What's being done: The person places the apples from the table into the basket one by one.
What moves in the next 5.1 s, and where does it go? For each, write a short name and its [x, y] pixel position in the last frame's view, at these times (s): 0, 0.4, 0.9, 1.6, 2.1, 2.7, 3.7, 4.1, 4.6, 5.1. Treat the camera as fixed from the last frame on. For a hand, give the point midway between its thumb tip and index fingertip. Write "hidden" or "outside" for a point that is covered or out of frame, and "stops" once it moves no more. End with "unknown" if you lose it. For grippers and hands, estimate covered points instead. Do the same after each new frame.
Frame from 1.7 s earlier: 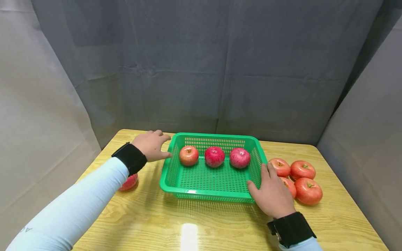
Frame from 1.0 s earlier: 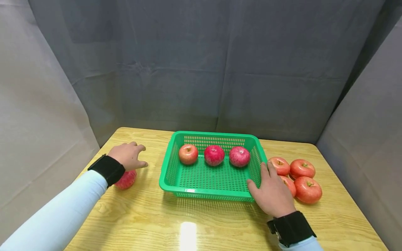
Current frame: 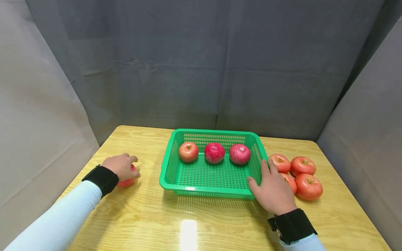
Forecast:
dark pink-red apple: [127, 176] [128, 176] [134, 176] [137, 170] [144, 158] [157, 145] [182, 146] [194, 152] [201, 159] [202, 164]
left hand: [145, 167] [146, 170] [150, 171] [151, 166] [158, 157] [169, 145] [194, 145] [206, 151] [212, 159] [214, 165]

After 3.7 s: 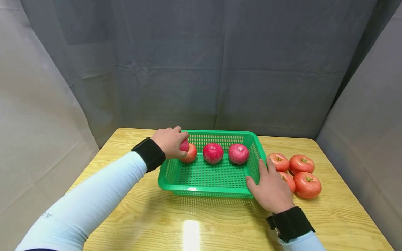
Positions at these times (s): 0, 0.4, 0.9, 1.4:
dark pink-red apple: [180, 146] [192, 152] [199, 159] [200, 164]
left hand: [193, 145] [204, 151] [210, 159] [212, 165]

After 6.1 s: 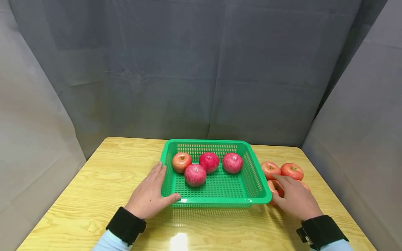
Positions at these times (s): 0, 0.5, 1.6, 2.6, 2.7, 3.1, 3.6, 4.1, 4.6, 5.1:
orange-red apple: [274, 191] [274, 189] [277, 180] [247, 165] [242, 165] [230, 168] [222, 173] stops
right hand: [273, 182] [268, 182] [275, 177] [247, 162] [242, 163] [230, 168] [223, 174] [222, 174] [221, 174] [228, 169]

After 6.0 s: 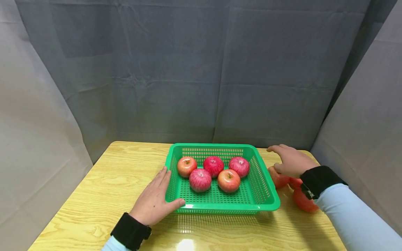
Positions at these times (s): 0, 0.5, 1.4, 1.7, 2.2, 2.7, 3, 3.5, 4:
orange-red apple: [278, 177] [278, 177] [275, 175] [275, 175] [277, 172] [280, 168] [271, 167] [240, 172] [204, 182]
right hand: [274, 159] [279, 168] [273, 173] [272, 173] [278, 169] [280, 165] [271, 164] [246, 169] [216, 179]

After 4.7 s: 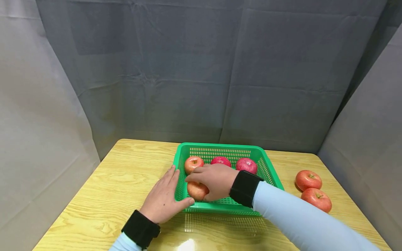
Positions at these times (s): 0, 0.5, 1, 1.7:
orange-red apple: [199, 189] [191, 191] stops
right hand: [201, 187] [192, 191] [193, 192] [204, 185]

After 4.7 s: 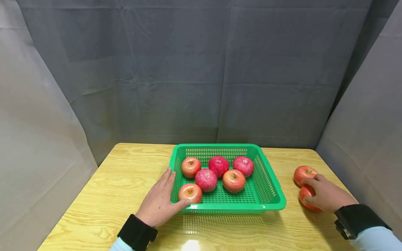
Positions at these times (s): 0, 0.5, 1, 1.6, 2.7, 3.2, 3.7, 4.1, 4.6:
large red apple: [313, 197] [310, 200] [300, 191] [289, 176] [231, 184] [224, 191] [221, 193] stops
right hand: [306, 188] [302, 192] [295, 185] [283, 173] [231, 183] [224, 191] [223, 191] stops

